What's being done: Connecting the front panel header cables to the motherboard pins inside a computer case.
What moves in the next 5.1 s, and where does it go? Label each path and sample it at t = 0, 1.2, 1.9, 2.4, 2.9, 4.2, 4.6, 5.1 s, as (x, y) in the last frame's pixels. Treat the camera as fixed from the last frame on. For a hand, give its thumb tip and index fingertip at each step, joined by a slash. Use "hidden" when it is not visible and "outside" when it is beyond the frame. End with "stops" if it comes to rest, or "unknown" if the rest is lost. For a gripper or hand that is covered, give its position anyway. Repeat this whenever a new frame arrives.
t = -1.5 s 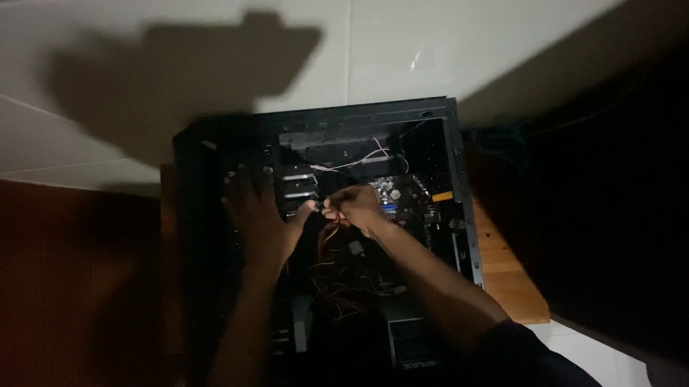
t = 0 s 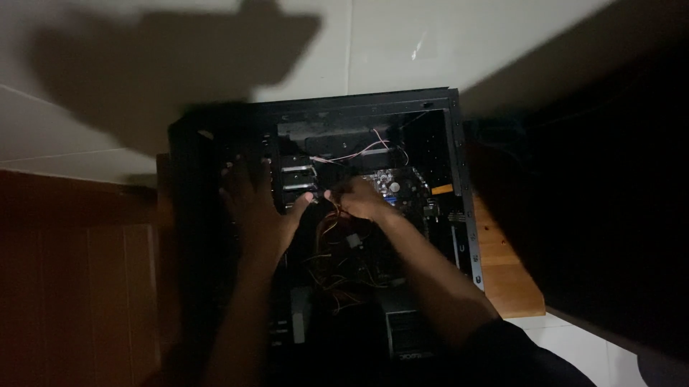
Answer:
multicoloured cable with black connectors: (335, 205) (331, 204) (331, 209) (329, 208) (335, 197) (330, 195) (326, 196) (320, 192)
left hand: (310, 197)/(264, 162) (307, 199)/(264, 161) (309, 198)/(266, 162) (310, 199)/(269, 161) (310, 200)/(267, 163) (320, 195)/(317, 187) (320, 196)/(313, 187) (302, 190)/(308, 173)
right hand: (335, 201)/(334, 201) (328, 199)/(330, 198) (343, 207)/(346, 208) (341, 205)/(342, 207) (370, 177)/(376, 179) (320, 190)/(312, 184) (314, 194)/(309, 186) (316, 184)/(317, 174)

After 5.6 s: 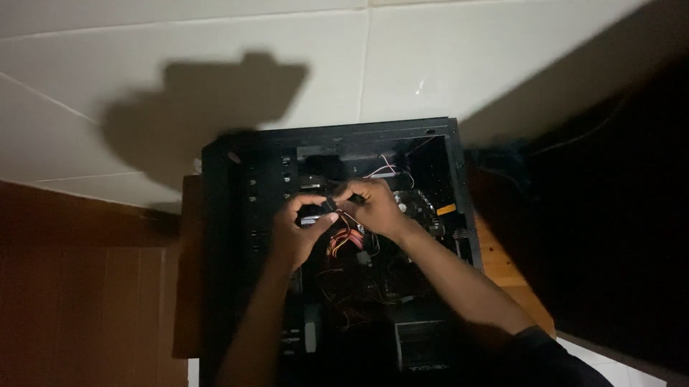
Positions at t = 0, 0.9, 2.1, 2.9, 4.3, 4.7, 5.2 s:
multicoloured cable with black connectors: (339, 213) (351, 203) (347, 208) (343, 213) stops
left hand: (339, 219)/(326, 203) (314, 203)/(314, 193) (319, 214)/(293, 184) stops
right hand: (331, 204)/(335, 201) (351, 187)/(353, 180) (346, 196)/(343, 195) (338, 200)/(334, 196) (336, 200)/(334, 196) (336, 200)/(332, 197) (339, 199)/(341, 197)

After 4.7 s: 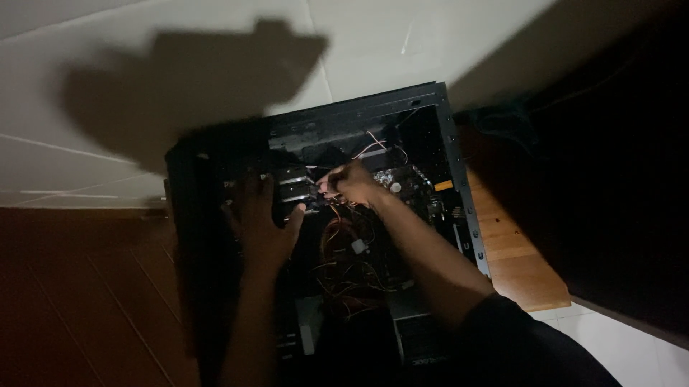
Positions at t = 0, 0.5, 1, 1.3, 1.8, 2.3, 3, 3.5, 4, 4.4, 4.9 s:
right hand: (323, 187)/(318, 183) (324, 186)/(329, 183) (321, 187)/(323, 192) (321, 185)/(328, 185) (327, 179)/(331, 181) (330, 190)/(328, 188) (381, 171)/(381, 167) (347, 195)/(351, 190) (373, 181)/(372, 179) (359, 198)/(363, 186) (370, 188)/(374, 185)

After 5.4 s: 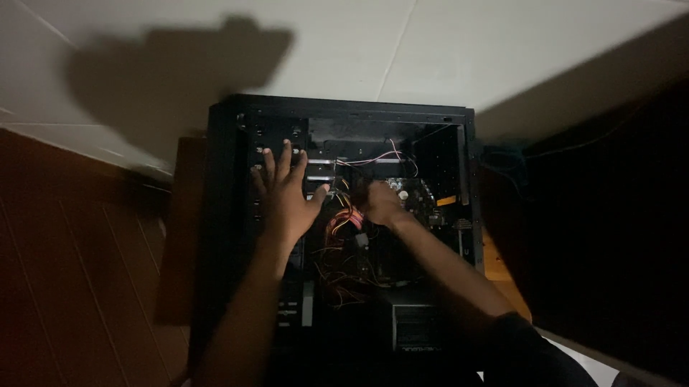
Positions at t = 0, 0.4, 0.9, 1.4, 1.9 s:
right hand: (360, 208)/(367, 206) (369, 203)/(372, 207) (383, 185)/(389, 188) (371, 201)/(377, 200) (375, 201)/(373, 201)

